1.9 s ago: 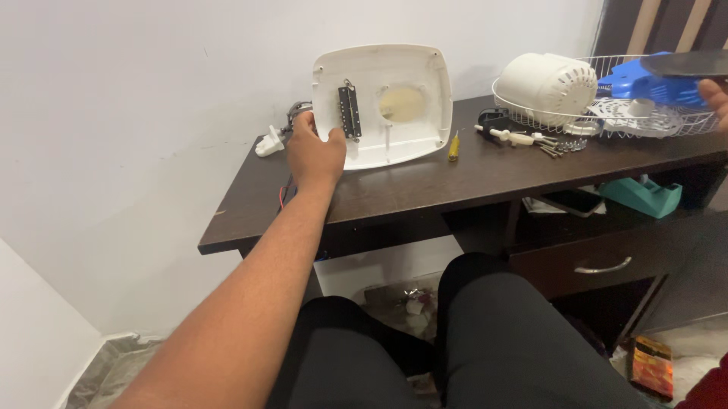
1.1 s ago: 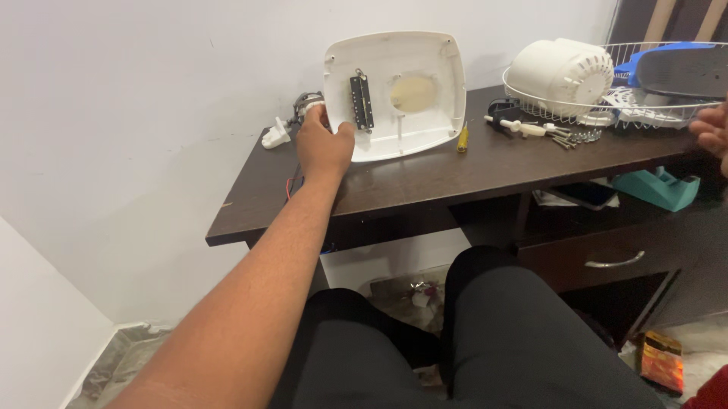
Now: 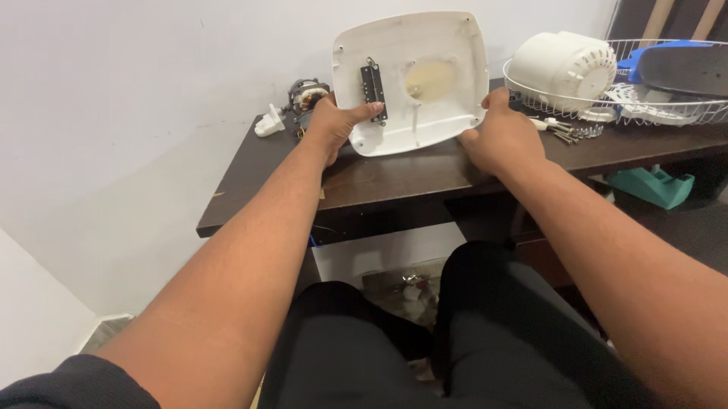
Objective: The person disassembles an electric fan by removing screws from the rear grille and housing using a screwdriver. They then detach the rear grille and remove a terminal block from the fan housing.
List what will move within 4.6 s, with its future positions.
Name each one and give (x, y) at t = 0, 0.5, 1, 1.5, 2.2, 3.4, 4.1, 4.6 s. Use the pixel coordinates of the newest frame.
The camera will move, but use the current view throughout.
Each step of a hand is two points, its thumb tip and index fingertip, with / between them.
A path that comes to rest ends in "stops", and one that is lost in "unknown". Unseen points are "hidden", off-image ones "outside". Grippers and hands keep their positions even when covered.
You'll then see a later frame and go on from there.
yellow screwdriver: hidden (449, 109) (414, 117) (417, 114) (414, 116) (419, 118) stops
small metal screw: (383, 124) (383, 124) (383, 124) (383, 124) (392, 109) (394, 114) stops
right hand: (466, 133)/(491, 105) (472, 104)/(465, 122) (421, 109)/(425, 110) (422, 99)/(424, 115) (413, 109)/(420, 117) (410, 114)/(418, 110) (414, 127)/(408, 120) (415, 123)/(410, 117)

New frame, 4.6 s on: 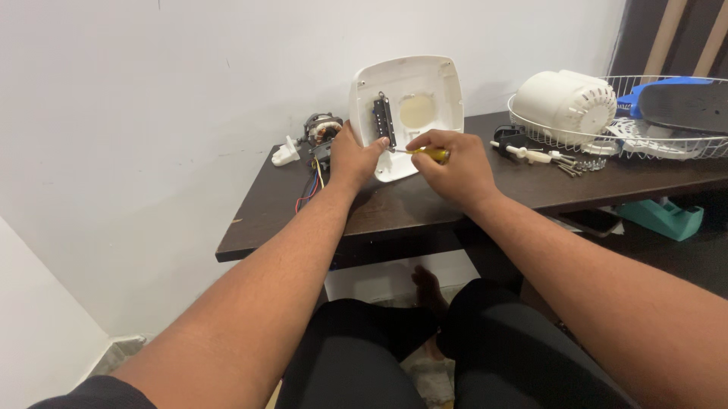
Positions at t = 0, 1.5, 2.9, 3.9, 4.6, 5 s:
yellow screwdriver: (420, 152) (405, 180) stops
small metal screw: (394, 150) (395, 152) (397, 148) (455, 123) (611, 165) (614, 165)
right hand: (414, 155)/(410, 149) (409, 162)/(416, 159) (397, 152)/(406, 151) (456, 129)/(459, 121) (614, 169)/(622, 166) (613, 179)/(618, 182)

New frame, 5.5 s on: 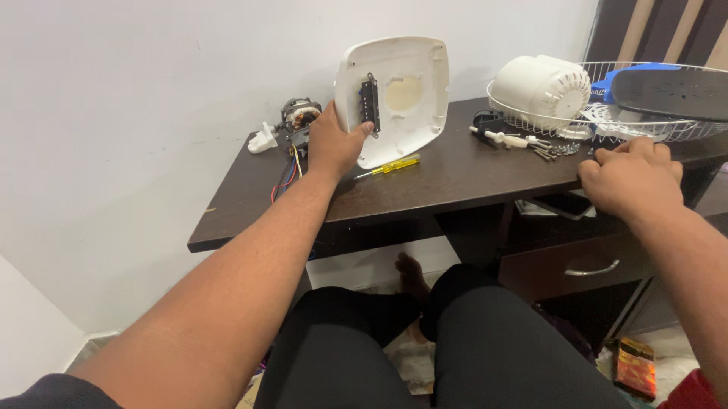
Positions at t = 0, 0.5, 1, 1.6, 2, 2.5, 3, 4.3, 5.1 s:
white plastic fan base housing: (392, 101) (391, 102) (394, 102) (390, 108) (392, 88) (406, 104) (408, 109) (391, 102) (383, 89)
yellow screwdriver: (389, 167) (389, 167) (389, 167) (438, 133) (447, 116) (461, 115) (443, 125) (437, 128) (410, 126)
left hand: (369, 126)/(353, 108) (368, 126)/(353, 109) (370, 127)/(353, 111) (366, 129)/(342, 110) (358, 81)/(364, 44) (372, 114)/(336, 43) (381, 42)/(360, 64) (384, 128)/(382, 130) (364, 127)/(363, 118)
right hand: (591, 164)/(599, 153) (590, 166)/(587, 152) (474, 174)/(469, 159) (468, 123)/(456, 129) (469, 123)/(461, 114) (467, 119)/(468, 117) (448, 128)/(450, 125) (448, 131)/(440, 126) (416, 135)/(412, 127)

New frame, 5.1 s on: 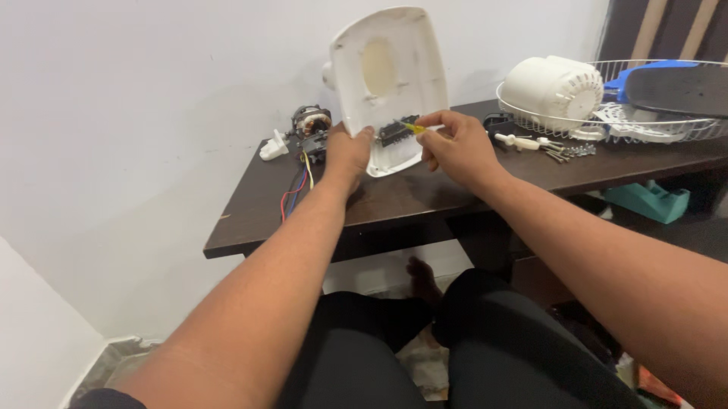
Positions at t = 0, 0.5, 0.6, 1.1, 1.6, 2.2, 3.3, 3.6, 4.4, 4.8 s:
yellow screwdriver: (416, 128) (406, 137) (405, 139) (404, 138) (403, 139) (399, 144) (403, 142) (408, 141) stops
right hand: (423, 137)/(419, 129) (410, 137)/(411, 133) (408, 137)/(408, 137) (408, 139)/(409, 137) (402, 142)/(414, 139) (400, 145)/(413, 149) (404, 138)/(416, 144) (399, 141)/(406, 137) (402, 138)/(401, 134) (403, 143)/(407, 136)

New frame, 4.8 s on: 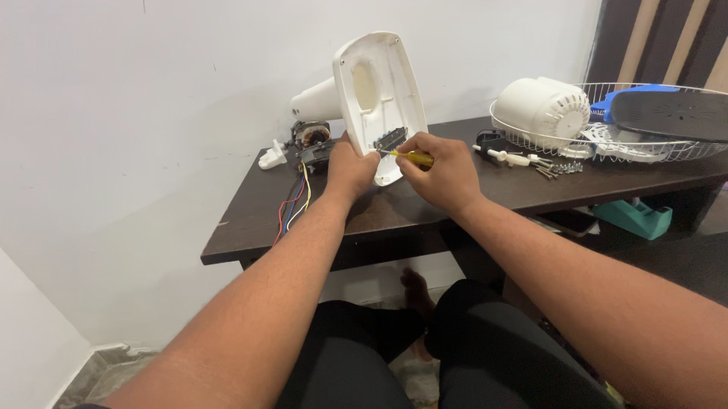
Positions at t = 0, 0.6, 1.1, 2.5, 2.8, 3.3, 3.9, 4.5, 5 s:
white plastic fan base housing: (379, 106) (381, 105) (382, 105) (384, 105) (387, 104) (396, 102) (405, 102) stops
yellow screwdriver: (406, 156) (406, 154) (406, 153) (435, 144) hidden hidden hidden hidden hidden
small metal screw: (375, 149) (376, 150) (376, 150) (377, 148) (377, 148) (392, 153) stops
left hand: (374, 153)/(366, 133) (376, 152)/(367, 131) (374, 153)/(367, 130) (374, 152)/(368, 130) (376, 151)/(369, 129) (390, 153)/(380, 128) (398, 155)/(385, 128) (400, 159)/(389, 126) (389, 161)/(385, 125)
right hand: (399, 158)/(403, 152) (401, 155)/(406, 149) (401, 152)/(407, 150) (427, 145)/(429, 137) (414, 177)/(428, 168) (397, 157)/(405, 160) stops

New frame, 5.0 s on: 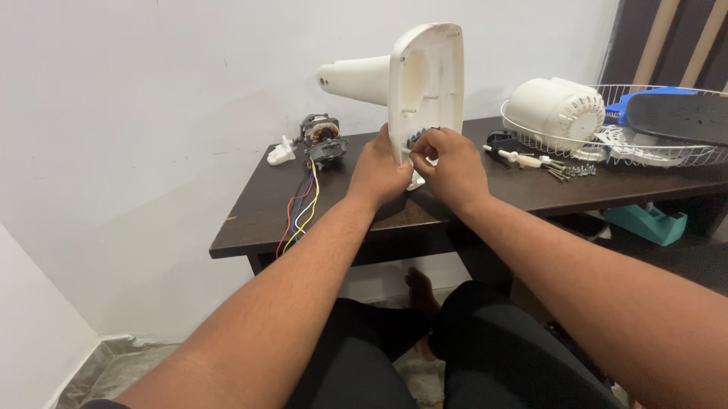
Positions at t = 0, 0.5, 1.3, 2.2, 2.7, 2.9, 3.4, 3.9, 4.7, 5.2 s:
small metal screw: (411, 152) (413, 150) (410, 151) (411, 151) (412, 151) (410, 150) (412, 150) (411, 153) (413, 153) (426, 148)
right hand: (414, 157)/(420, 154) (416, 148)/(424, 153) (414, 157)/(422, 153) (414, 155)/(422, 148) (414, 154)/(422, 151) (414, 153)/(424, 154) (416, 154)/(423, 160) (413, 156)/(422, 152) (415, 157)/(424, 155) (428, 148)/(437, 146)

